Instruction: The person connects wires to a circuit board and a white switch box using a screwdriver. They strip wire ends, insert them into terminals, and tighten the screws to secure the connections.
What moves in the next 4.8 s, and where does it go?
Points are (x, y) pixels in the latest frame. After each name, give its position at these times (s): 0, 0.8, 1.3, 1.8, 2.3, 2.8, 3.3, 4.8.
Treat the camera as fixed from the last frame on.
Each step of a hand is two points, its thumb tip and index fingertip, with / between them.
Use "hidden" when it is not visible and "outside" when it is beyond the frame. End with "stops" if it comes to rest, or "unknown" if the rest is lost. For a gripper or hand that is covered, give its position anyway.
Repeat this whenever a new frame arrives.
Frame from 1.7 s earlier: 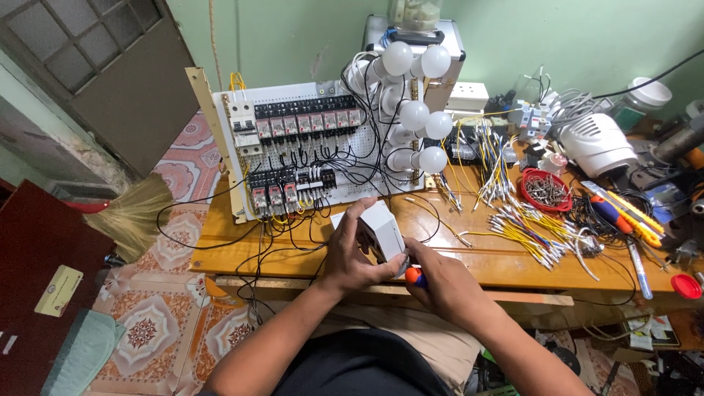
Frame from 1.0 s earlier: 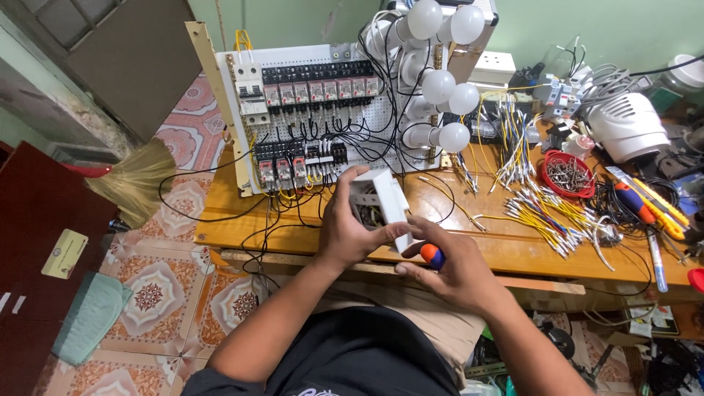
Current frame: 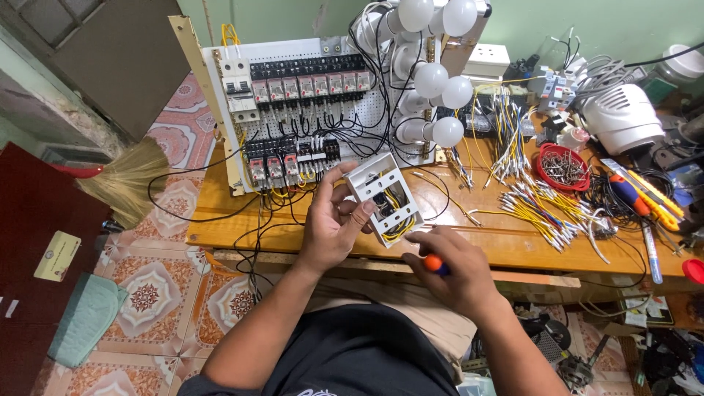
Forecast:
white switch box: (384, 200) (358, 183) (360, 185) (358, 190) (344, 179) (362, 209) (368, 228) (323, 208)
orange and blue screwdriver: (437, 265) (461, 225) (495, 219) (474, 200) (478, 210) (432, 210) (491, 220) (677, 322)
bundle of yellow and black wires: (395, 220) (372, 195) (376, 200) (374, 211) (372, 198) (399, 206) (431, 218) (513, 283)
left hand: (370, 204)/(355, 166) (344, 196)/(320, 166) (346, 202)/(319, 176) (338, 195)/(321, 169) (330, 196)/(301, 166) (370, 236)/(321, 170) (369, 263)/(343, 201) (324, 243)/(285, 183)
right hand: (407, 257)/(409, 236) (438, 213)/(427, 211) (525, 233)/(499, 208) (524, 191)/(482, 189) (528, 198)/(482, 195) (407, 209)/(411, 207) (458, 198)/(462, 211) (634, 317)/(632, 306)

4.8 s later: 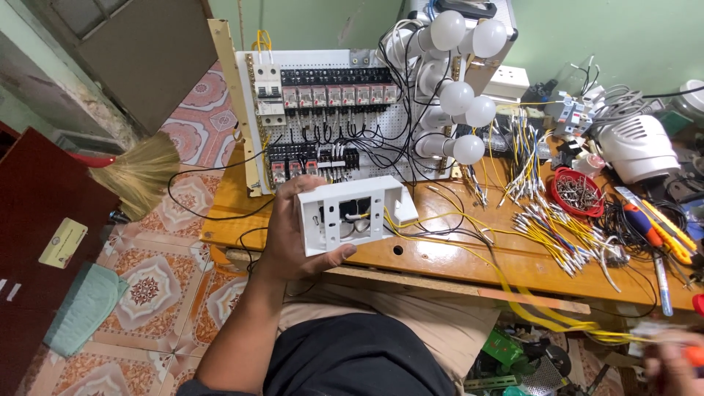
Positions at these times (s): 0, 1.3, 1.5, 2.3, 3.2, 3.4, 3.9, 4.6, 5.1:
white switch box: (350, 213) (396, 232) (400, 240) (421, 251) (400, 245) (404, 244) (414, 242) (423, 240) (417, 242)
orange and blue screwdriver: (691, 355) (478, 276) (490, 275) (467, 258) (439, 254) (440, 258) (447, 262) (451, 256) (457, 264)
bundle of yellow and black wires: (523, 303) (436, 279) (438, 281) (428, 300) (384, 292) (384, 293) (378, 281) (353, 282) (250, 243)
left hand: (348, 248)/(314, 186) (375, 265)/(368, 197) (377, 268)/(375, 207) (420, 287)/(413, 227) (395, 249)/(393, 232) (403, 264)/(403, 236) (395, 247)/(390, 244) (368, 266)/(366, 268) (272, 259)/(282, 259)
right hand: (646, 346)/(644, 336) (444, 276)/(448, 269) (457, 268)/(458, 273) (435, 249)/(441, 253) (405, 262)/(402, 244) (404, 271)/(402, 236) (425, 273)/(424, 242) (426, 277)/(430, 238) (429, 273)/(430, 237)

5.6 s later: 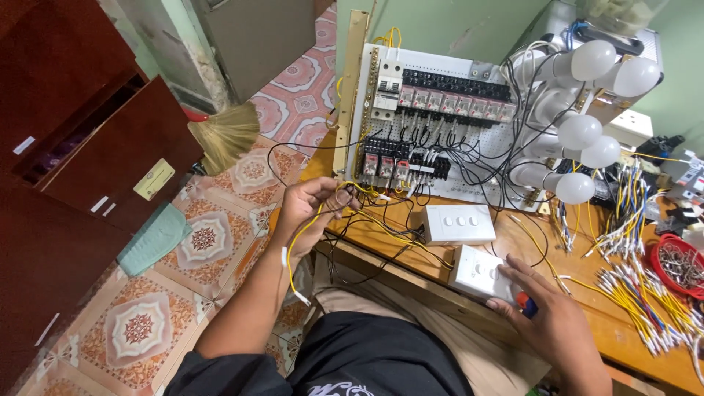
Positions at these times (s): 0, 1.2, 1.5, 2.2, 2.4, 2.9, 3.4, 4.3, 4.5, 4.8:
white switch box: (484, 276) (514, 261) stops
orange and blue screwdriver: (527, 304) (591, 238) (627, 231) (488, 246) (480, 246) (506, 230) (506, 227) (485, 213) (439, 202) (437, 199)
bundle of yellow and black wires: (336, 209) (366, 216) (344, 256) (388, 253) (389, 251) (379, 253) stops
thin black wire: hidden (514, 227) (528, 215) (443, 208) (438, 211) (413, 191) (428, 200) (424, 148) stops
left hand: (350, 195)/(351, 194) (379, 210)/(381, 200) (346, 263)/(375, 242) (456, 212)/(463, 203) (454, 212)/(458, 213) (451, 186)/(451, 180) (458, 196)/(459, 191) (424, 145)/(422, 145) stops
right hand: (493, 306)/(501, 268) (562, 202)/(568, 205) (603, 196)/(599, 196) (457, 226)/(455, 225) (445, 226)/(445, 222) (468, 212)/(471, 201) (469, 214)/(465, 222) (460, 226)/(477, 209) (428, 216)/(437, 207) (423, 213)/(430, 206)

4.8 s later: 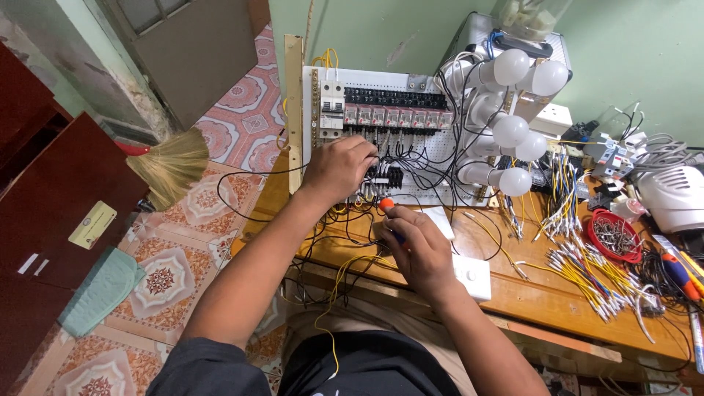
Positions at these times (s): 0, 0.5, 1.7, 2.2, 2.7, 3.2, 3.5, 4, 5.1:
orange and blue screwdriver: (392, 213) (387, 206) (377, 207) (376, 205) (379, 207) (380, 207) (405, 204) (423, 210) (417, 212)
right hand: (380, 228)/(386, 221) (376, 226)/(376, 217) (367, 222)/(358, 213) (374, 226)/(363, 212) (374, 223)/(366, 212) (380, 224)/(375, 218) (407, 226)/(403, 225) (430, 224)/(425, 227) (423, 226)/(420, 229)

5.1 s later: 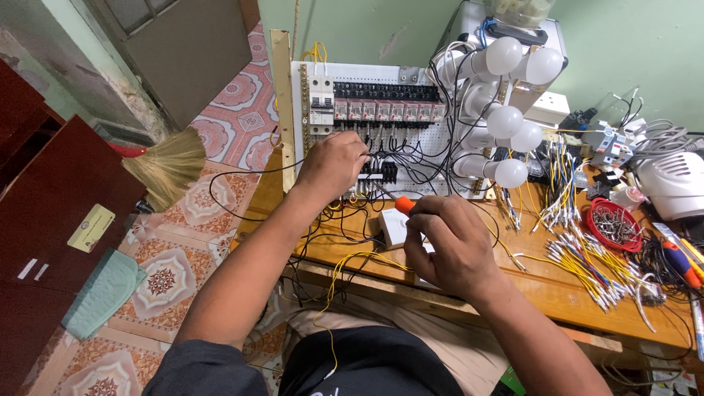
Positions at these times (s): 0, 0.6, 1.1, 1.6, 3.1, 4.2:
orange and blue screwdriver: (408, 207) (407, 207) (406, 209) (406, 209) (382, 200) (377, 190)
right hand: (415, 221)/(411, 225) (412, 223)/(408, 224) (412, 224)/(408, 227) (413, 222)/(410, 229) (374, 221)/(370, 210) (375, 213)/(371, 193)

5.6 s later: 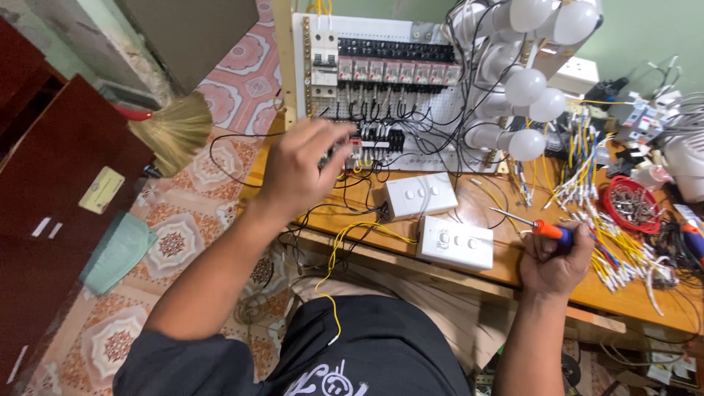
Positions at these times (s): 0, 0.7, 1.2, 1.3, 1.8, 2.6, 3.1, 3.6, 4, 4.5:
orange and blue screwdriver: (547, 230) (538, 237) (540, 240) (543, 238) (401, 307) (425, 300) (502, 321) (524, 340) (416, 295) (385, 213)
bundle of yellow and black wires: (339, 240) (337, 236) (343, 238) (345, 237) (361, 251) (363, 243) (376, 238) (385, 243) (385, 243) hidden
left hand: (349, 146)/(356, 133) (330, 243)/(326, 225) (339, 238)/(341, 234) (340, 236)/(341, 242) (354, 262)/(363, 257) (384, 277)/(412, 261) (368, 250)/(378, 247) (388, 285)/(387, 234) (379, 287)/(396, 273) (369, 225)/(366, 225)
right hand: (583, 226)/(561, 231) (568, 235)/(548, 239) (568, 238)/(549, 238) (582, 244)/(557, 237) (383, 313)/(381, 294) (401, 299)/(402, 287) (467, 319)/(474, 310) (486, 337)/(490, 330) (399, 292)/(404, 287) (382, 224)/(379, 210)

